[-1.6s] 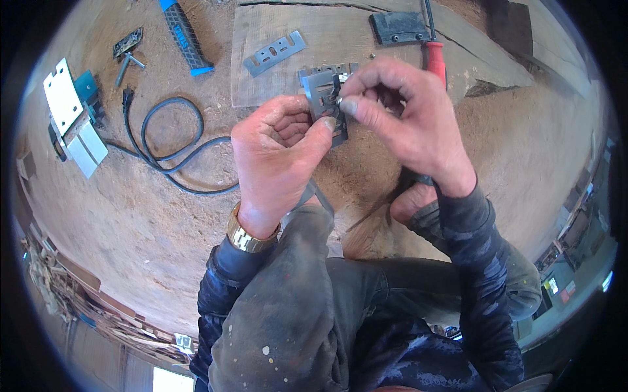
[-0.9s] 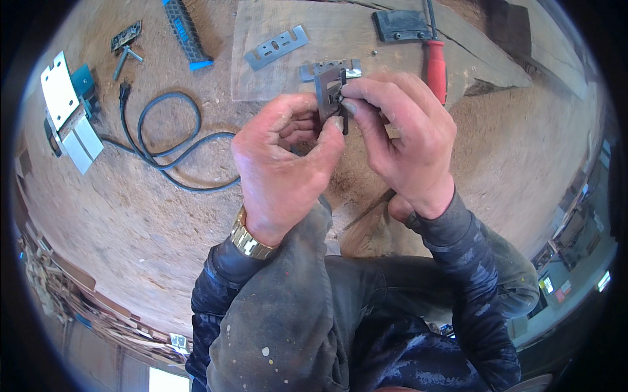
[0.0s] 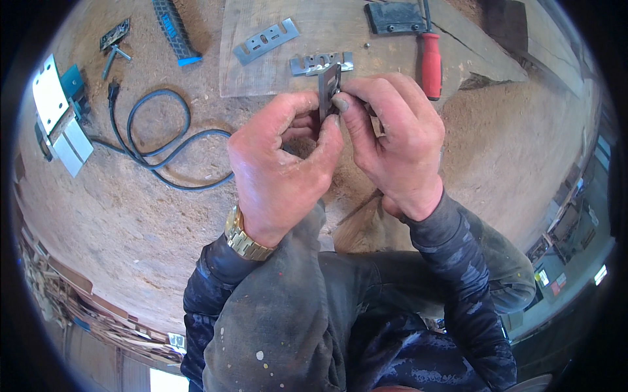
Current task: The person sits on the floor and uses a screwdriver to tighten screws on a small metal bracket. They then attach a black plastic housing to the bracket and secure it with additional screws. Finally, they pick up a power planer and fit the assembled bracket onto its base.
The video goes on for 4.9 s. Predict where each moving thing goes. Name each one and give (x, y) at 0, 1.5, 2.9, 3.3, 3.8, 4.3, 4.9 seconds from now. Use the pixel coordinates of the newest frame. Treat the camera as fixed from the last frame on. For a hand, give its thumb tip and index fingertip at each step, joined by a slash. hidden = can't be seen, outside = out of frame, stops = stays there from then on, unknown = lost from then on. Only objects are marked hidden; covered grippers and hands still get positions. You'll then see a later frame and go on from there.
slotted metal blade bracket: (329, 89) (327, 92) (315, 97) (318, 91) (314, 92) (323, 92) (328, 84)
small silver screw: (338, 89) hidden (317, 86) (324, 83) (321, 88) hidden hidden
small silver screw: (366, 45) (366, 45) (346, 109) (341, 104) hidden hidden hidden
left hand: (334, 120)/(323, 98) (334, 124)/(325, 100) (320, 108)/(313, 86) (326, 111)/(316, 92) (320, 111)/(317, 105) (330, 112)/(325, 105) (333, 108)/(329, 103)
right hand: (345, 104)/(350, 90) (343, 106)/(354, 94) (359, 114)/(358, 99) (356, 117)/(357, 108) (352, 119)/(347, 104) (357, 112)/(351, 101) (357, 111)/(359, 99)

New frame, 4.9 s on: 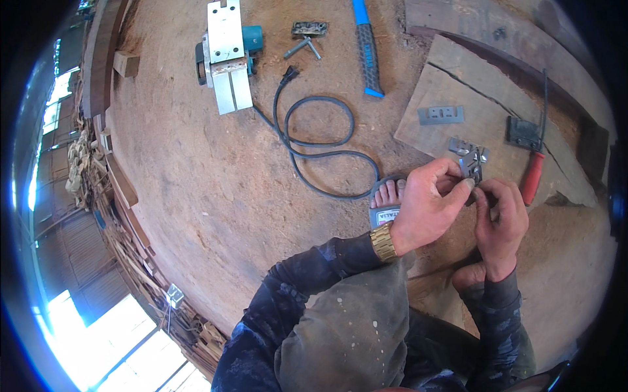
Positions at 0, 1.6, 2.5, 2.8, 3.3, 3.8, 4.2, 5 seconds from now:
slotted metal blade bracket: (472, 168) (453, 174) (409, 65) (411, 73) (442, 77) (465, 91) (479, 97) (470, 104)
small silver screw: hidden (456, 172) hidden hidden (442, 74) (469, 89) (484, 96) hidden
left hand: (469, 185)/(468, 180) (447, 180)/(448, 179) (406, 69)/(400, 66) (409, 75)/(405, 70) (439, 82)/(432, 79) (465, 103)/(455, 94) (477, 111)/(471, 101) (456, 92)/(464, 99)
right hand: (480, 193)/(486, 186) (465, 200)/(472, 190) (431, 85)/(438, 71) (437, 89)/(444, 75) (456, 96)/(464, 82) (479, 114)/(490, 101) (491, 119)/(503, 110) (485, 118)/(496, 105)

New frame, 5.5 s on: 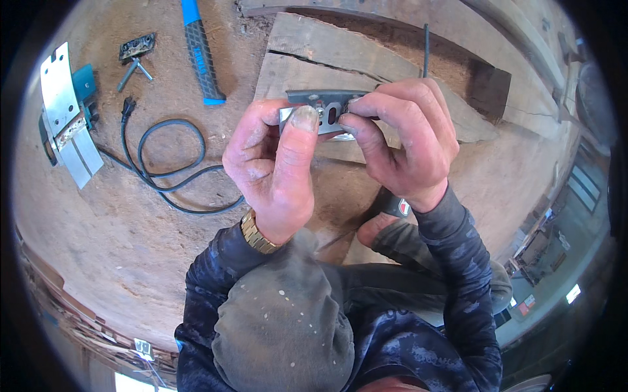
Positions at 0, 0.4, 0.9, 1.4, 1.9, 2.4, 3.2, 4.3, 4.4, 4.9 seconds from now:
slotted metal blade bracket: (323, 111) (323, 110) (339, 112) (306, 92) (301, 106) (343, 135) (347, 138) (340, 130) (342, 133) (342, 136)
left hand: (292, 117)/(298, 109) (301, 115)/(299, 105) (313, 113)/(321, 110) (269, 91)/(286, 92) (272, 104)/(288, 94) (346, 136)/(340, 115) (348, 130)/(350, 125) (338, 113)/(346, 125) (342, 115)/(348, 127) (347, 119)/(352, 127)
right hand: (345, 114)/(362, 102) (341, 114)/(361, 102) (349, 117)/(382, 117) (400, 97)/(408, 87) (417, 152)/(422, 142) (406, 152)/(408, 147) (385, 139)/(380, 131) (375, 147)/(377, 132) (373, 146)/(376, 135) (370, 150)/(377, 136)

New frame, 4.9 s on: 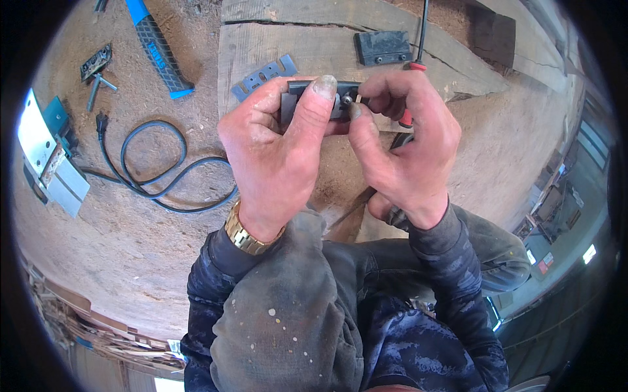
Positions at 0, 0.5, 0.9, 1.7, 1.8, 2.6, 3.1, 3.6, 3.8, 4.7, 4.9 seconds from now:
slotted metal blade bracket: (322, 102) (320, 102) (317, 92) (313, 73) (313, 71) (296, 67) (286, 80) (333, 104) (355, 102) (393, 54) (393, 70)
black plastic housing: (383, 47) (383, 47) (383, 47) (383, 47) (383, 47) (383, 47) (383, 47) (383, 47) (383, 47) (373, 76) (373, 83)
small silver screw: hidden hidden hidden hidden hidden hidden hidden hidden hidden (398, 53) (401, 67)
left hand: (323, 79)/(333, 88) (313, 80)/(329, 89) (308, 75)/(324, 84) (320, 83)/(317, 63) (321, 83)/(318, 62) (284, 88)/(294, 89) (289, 96)/(284, 75) (323, 101)/(329, 104) (355, 102)/(340, 82) (360, 101)/(358, 43) (363, 109)/(363, 46)
right hand: (363, 113)/(368, 95) (358, 110)/(352, 92) (350, 100)/(350, 88) (342, 66)/(345, 66) (340, 63)/(347, 67) (315, 72)/(323, 63) (309, 76)/(317, 79) (349, 114)/(347, 88) (371, 104)/(365, 89) (410, 72)/(407, 46) (409, 84)/(408, 56)

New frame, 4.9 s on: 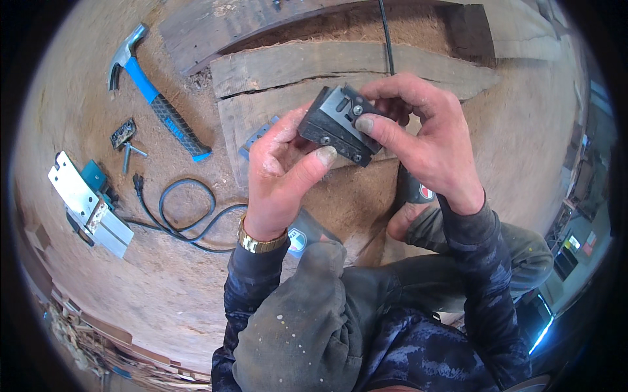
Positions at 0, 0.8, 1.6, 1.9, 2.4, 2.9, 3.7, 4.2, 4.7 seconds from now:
slotted metal blade bracket: (351, 115) (350, 142) (342, 148) (339, 150) (336, 155) (319, 145) (321, 139) (321, 152) (318, 153)
black plastic housing: (334, 132) (334, 152) (328, 159) (324, 162) (323, 164) (311, 156) (312, 152) (313, 163) (314, 168)
small silver screw: (357, 110) (352, 137) (344, 146) (344, 152) (340, 152) (309, 139) (310, 140) (332, 151) (310, 151)
small silver screw: hidden hidden hidden hidden (359, 168) (337, 149) (341, 142) (340, 148) (338, 153)
left hand: (330, 157)/(324, 99) (349, 164)/(337, 119) (345, 166)/(333, 131) (343, 170)/(329, 136) (341, 172)/(327, 139) (317, 157)/(305, 130) (320, 153)/(295, 123) (337, 169)/(286, 109) (322, 167)/(296, 128)
right hand: (367, 123)/(363, 96) (371, 140)/(361, 115) (373, 153)/(360, 126) (370, 156)/(360, 134) (375, 165)/(353, 135) (347, 191)/(317, 116) (340, 189)/(331, 106) (370, 152)/(344, 122) (362, 154)/(338, 125)

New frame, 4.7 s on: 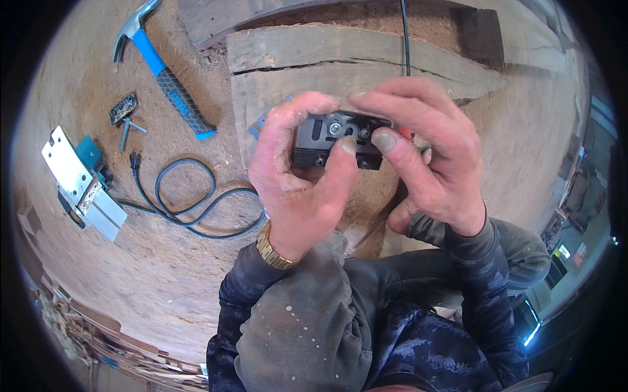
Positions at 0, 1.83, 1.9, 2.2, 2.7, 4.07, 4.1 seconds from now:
slotted metal blade bracket: (343, 131) (309, 122) (312, 123) (320, 125) (324, 128) (322, 141) (321, 143)
black plastic housing: (339, 145) (313, 131) (316, 132) (324, 134) (327, 137) (323, 155) (323, 156)
red-handled screwdriver: (408, 69) (430, 106) (415, 105) (384, 99) (385, 101) (384, 118) (383, 119)
small silver screw: (335, 128) (289, 127) (296, 128) (301, 131) (305, 135) (309, 142) (308, 144)
small silver screw: (364, 132) (322, 122) (328, 121) (329, 119) (334, 123) (341, 139) (341, 140)
left hand: (344, 147)/(322, 103) (301, 132)/(268, 79) (307, 134)/(273, 83) (321, 136)/(292, 86) (322, 140)/(304, 97) (320, 160)/(292, 105) (319, 161)/(292, 106)
right hand: (386, 135)/(368, 103) (415, 136)/(409, 80) (388, 138)/(386, 73) (359, 140)/(356, 76) (367, 132)/(357, 83) (366, 135)/(357, 113) (366, 137)/(357, 114)

